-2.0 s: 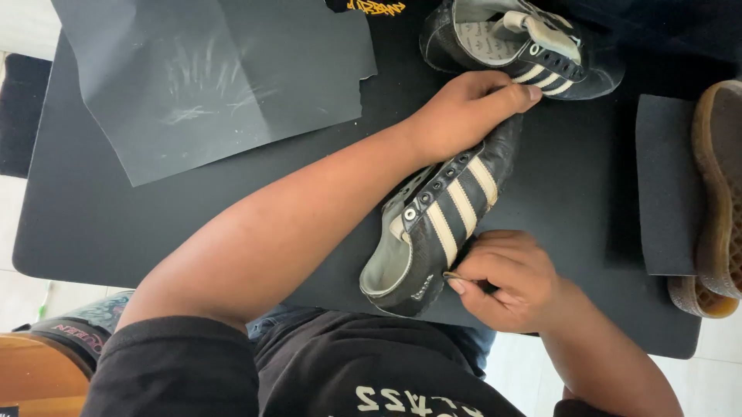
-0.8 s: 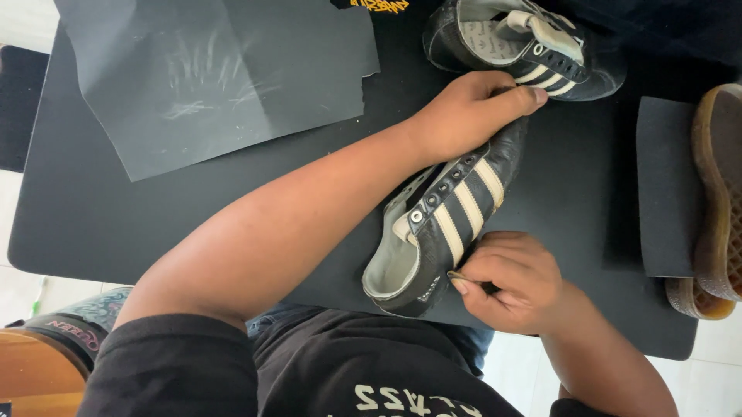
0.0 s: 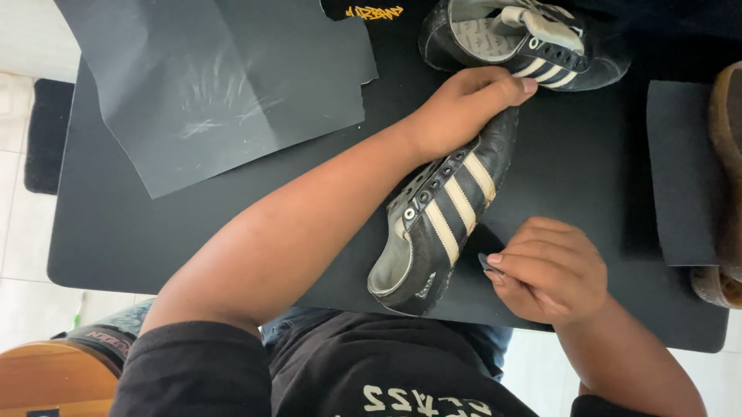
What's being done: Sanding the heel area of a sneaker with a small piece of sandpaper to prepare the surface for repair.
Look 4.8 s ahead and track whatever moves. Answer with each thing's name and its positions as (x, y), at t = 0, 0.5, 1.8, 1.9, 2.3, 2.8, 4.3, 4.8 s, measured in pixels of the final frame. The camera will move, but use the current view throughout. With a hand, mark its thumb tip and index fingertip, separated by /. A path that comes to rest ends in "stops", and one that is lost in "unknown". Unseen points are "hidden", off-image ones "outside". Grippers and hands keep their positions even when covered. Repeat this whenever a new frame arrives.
small piece of sandpaper: (486, 263) (470, 266) (437, 299) (440, 294) (441, 301) (436, 314) (449, 284) (443, 298)
right hand: (492, 272)/(495, 264) (474, 277)/(476, 263) (438, 307)/(441, 289) (445, 297)/(444, 279) (449, 299)/(442, 288) (439, 313)/(431, 303) (449, 301)/(448, 288) (437, 315)/(435, 309)

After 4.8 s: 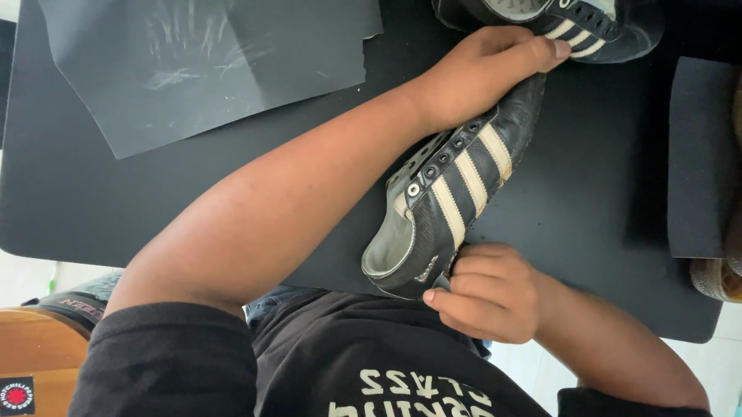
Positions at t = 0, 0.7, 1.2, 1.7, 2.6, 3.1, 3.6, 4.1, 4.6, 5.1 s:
small piece of sandpaper: (442, 283) (442, 282) (461, 257) (440, 284) (453, 269) (445, 278) (457, 263) (444, 277) (457, 263) (441, 283)
right hand: (435, 300)/(433, 294) (433, 300)/(436, 295) (456, 282)/(452, 268) (430, 294)/(439, 296) (445, 295)/(441, 282) (436, 298)/(442, 291) (449, 288)/(445, 276) (431, 287)/(445, 292) (447, 281)/(446, 276) (431, 291)/(441, 297)

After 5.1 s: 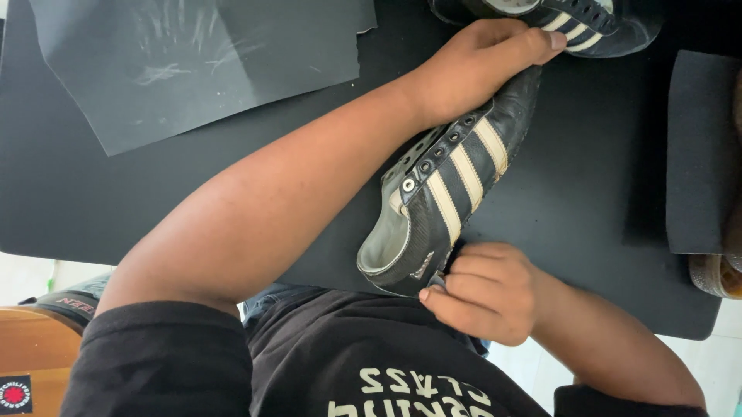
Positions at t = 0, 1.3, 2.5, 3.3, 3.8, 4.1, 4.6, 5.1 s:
small piece of sandpaper: (437, 280) (447, 268) (437, 280) (447, 267) (448, 265) (448, 266) (447, 268) (445, 273)
right hand: (426, 288)/(437, 294) (437, 296)/(441, 284) (423, 287)/(436, 295) (435, 283)/(443, 281) (439, 286)/(440, 278) (437, 281)/(443, 279) (436, 283)/(443, 280) (430, 285)/(442, 286)

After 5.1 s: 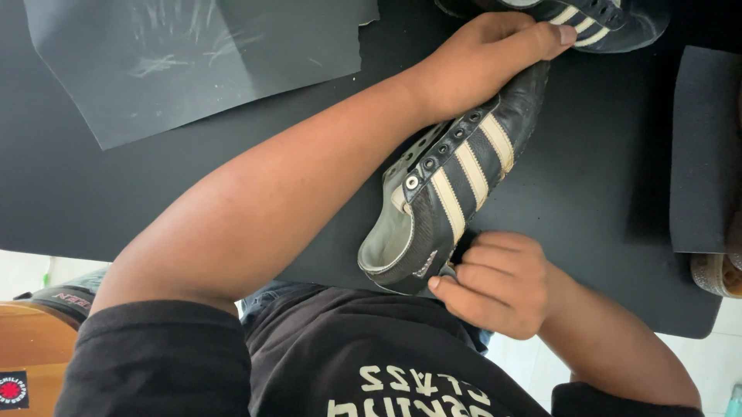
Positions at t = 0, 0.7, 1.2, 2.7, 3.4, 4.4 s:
small piece of sandpaper: (448, 271) (451, 269) (458, 259) (455, 261) (461, 258) (450, 277)
right hand: (432, 283)/(445, 283) (437, 281)/(447, 282) (445, 268)/(453, 273) (460, 258)/(463, 251) (458, 268)/(482, 254) (454, 283)/(459, 268)

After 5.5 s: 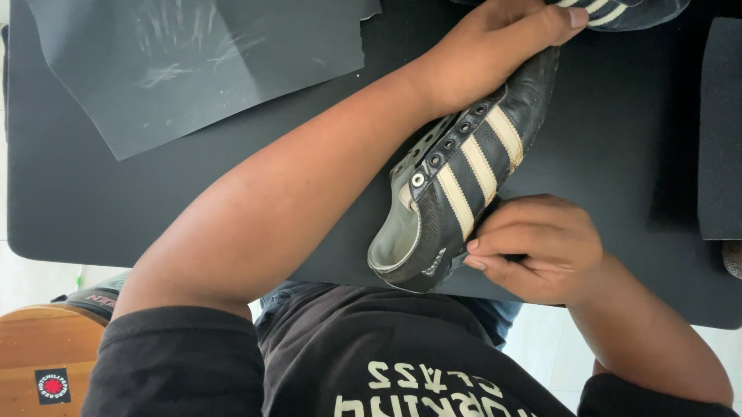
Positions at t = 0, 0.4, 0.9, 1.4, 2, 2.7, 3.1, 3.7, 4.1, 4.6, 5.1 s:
small piece of sandpaper: (460, 257) (464, 251) (450, 278) (452, 278) (458, 264) (458, 263) (456, 263) (444, 282) (447, 278) (456, 267) (442, 282)
right hand: (468, 256)/(471, 248) (464, 252)/(484, 233) (449, 279)/(459, 263) (449, 278)/(468, 259) (456, 268)/(468, 252) (457, 266)/(468, 249) (455, 267)/(469, 251) (440, 285)/(450, 270) (446, 280)/(457, 264) (460, 261)/(470, 247) (449, 286)/(449, 274)

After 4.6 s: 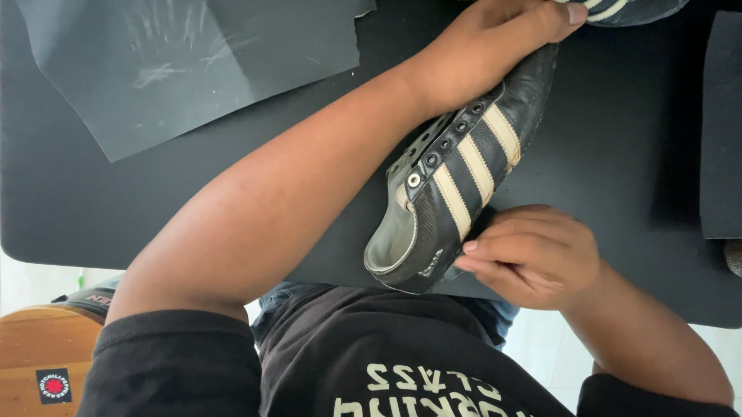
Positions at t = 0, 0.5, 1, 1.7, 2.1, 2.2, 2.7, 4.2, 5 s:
small piece of sandpaper: (454, 268) (440, 283) (440, 282) (438, 284) (438, 285) (454, 274) (459, 282) (449, 273) (435, 289)
right hand: (458, 262)/(468, 248) (447, 287)/(448, 275) (443, 283)/(450, 268) (443, 280)/(449, 268) (445, 280)/(447, 269) (458, 268)/(466, 259) (469, 283)/(466, 269) (460, 280)/(453, 268) (445, 293)/(440, 282)

